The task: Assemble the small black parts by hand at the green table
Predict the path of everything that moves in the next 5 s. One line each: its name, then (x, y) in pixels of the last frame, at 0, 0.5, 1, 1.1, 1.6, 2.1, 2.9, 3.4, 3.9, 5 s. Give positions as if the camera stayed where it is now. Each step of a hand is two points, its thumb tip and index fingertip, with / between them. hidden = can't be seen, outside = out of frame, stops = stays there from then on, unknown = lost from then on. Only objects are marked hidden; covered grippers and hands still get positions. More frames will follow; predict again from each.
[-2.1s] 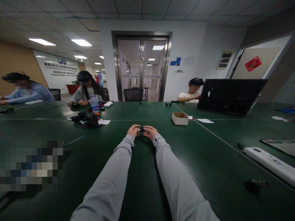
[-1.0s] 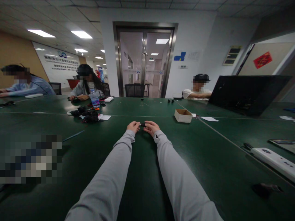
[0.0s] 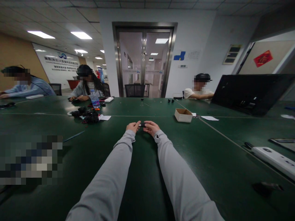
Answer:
left hand: (140, 121)/(139, 128) (140, 122)/(141, 124) (140, 121)/(139, 126) (141, 123)/(140, 124) stops

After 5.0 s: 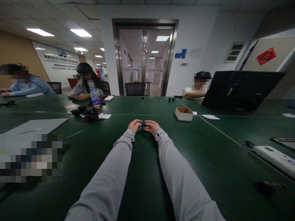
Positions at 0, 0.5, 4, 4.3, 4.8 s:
small black cylindrical part with metal end: (143, 125) (143, 124) hidden (25, 192) (25, 192)
small black cylindrical part with metal end: (272, 186) (272, 186) (146, 127) stops
left hand: (140, 124)/(142, 122) (140, 123)/(142, 122) (97, 143)/(95, 124) (145, 130)/(144, 127) (147, 128)/(146, 127)
right hand: (146, 124)/(146, 121) (145, 124)/(146, 121) (144, 131)/(144, 126) stops

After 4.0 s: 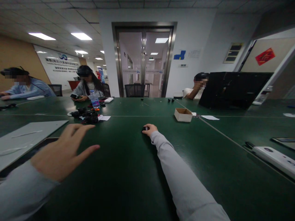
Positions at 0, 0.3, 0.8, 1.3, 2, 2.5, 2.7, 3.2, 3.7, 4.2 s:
left hand: (95, 144)/(93, 126) (144, 132)/(143, 128) (146, 129)/(145, 128) (144, 127)/(143, 126) (143, 129)/(142, 127) (141, 126)/(141, 126) (140, 124)/(140, 128) stops
right hand: (143, 132)/(143, 127) (143, 133)/(144, 127) (144, 131)/(143, 128) (144, 130)/(146, 128) (145, 130)/(144, 125) (145, 127)/(144, 123) stops

